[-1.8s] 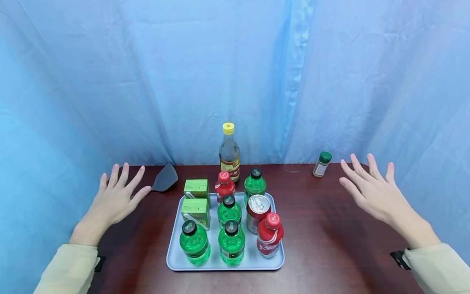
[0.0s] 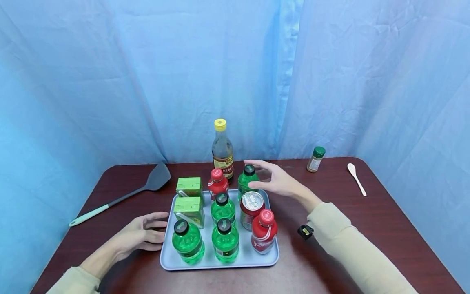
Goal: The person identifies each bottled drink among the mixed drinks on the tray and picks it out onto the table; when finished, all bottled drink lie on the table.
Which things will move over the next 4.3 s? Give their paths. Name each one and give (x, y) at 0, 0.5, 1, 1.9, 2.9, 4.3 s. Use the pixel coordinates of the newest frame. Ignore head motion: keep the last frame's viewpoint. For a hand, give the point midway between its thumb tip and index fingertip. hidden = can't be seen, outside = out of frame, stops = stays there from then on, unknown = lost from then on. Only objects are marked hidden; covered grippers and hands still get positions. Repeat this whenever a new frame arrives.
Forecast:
green soda bottle with black cap: (248, 181) (248, 181) (248, 181) (246, 181) (250, 176) (293, 172)
right hand: (251, 174) (251, 179) (251, 179) (250, 179) (255, 171) (299, 162)

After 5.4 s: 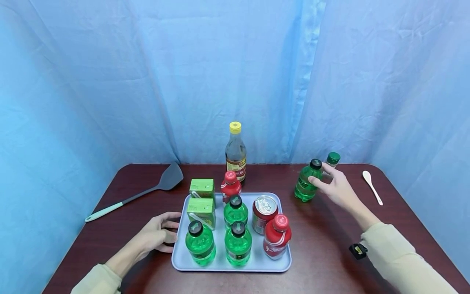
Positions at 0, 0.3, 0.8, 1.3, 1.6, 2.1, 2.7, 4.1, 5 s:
right hand: (313, 170) (313, 171) (313, 171) (323, 171) (324, 189) (295, 222) (286, 231) (281, 234) (280, 233)

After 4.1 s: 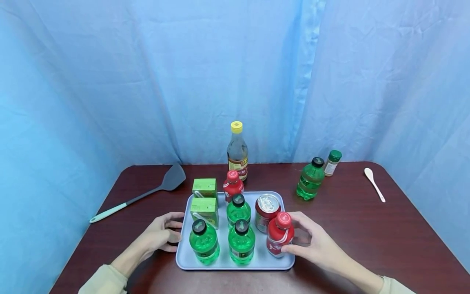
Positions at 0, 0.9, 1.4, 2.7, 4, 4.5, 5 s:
red drink bottle with red cap: (280, 234) (280, 234) (287, 228) (340, 182) stops
right hand: (284, 231) (283, 231) (292, 224) (348, 180) stops

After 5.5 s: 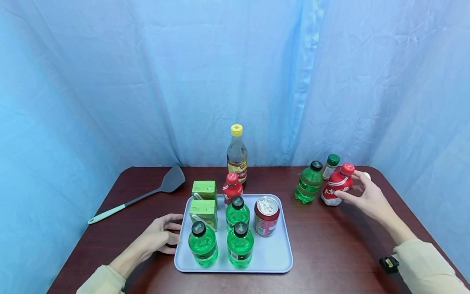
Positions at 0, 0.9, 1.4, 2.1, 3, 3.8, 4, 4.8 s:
right hand: (344, 182) (342, 173) (304, 194) (273, 216) (247, 239) (242, 240) (242, 240) (245, 243)

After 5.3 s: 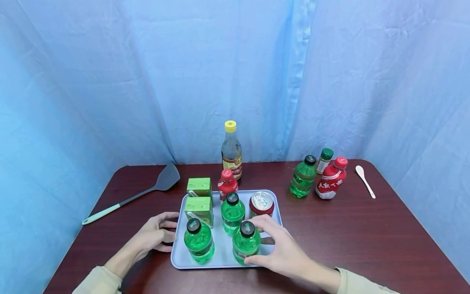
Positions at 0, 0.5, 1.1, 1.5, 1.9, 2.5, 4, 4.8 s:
green soda bottle with black cap: (246, 243) (255, 238) (274, 233) (292, 221) (318, 204) (347, 188) (361, 183) (361, 182)
right hand: (248, 240) (257, 235) (277, 228) (297, 217) (324, 201) (352, 187) (366, 178) (368, 179)

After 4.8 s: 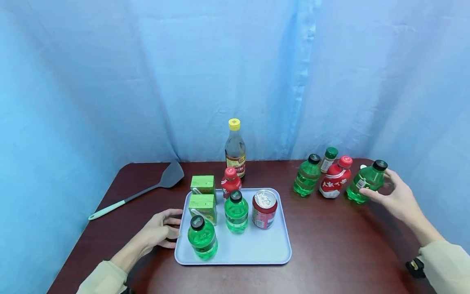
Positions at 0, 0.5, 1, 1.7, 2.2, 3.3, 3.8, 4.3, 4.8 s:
right hand: (372, 179) (372, 179) (372, 178) (386, 171) (373, 165) (266, 196) (246, 204) (241, 206) (238, 207)

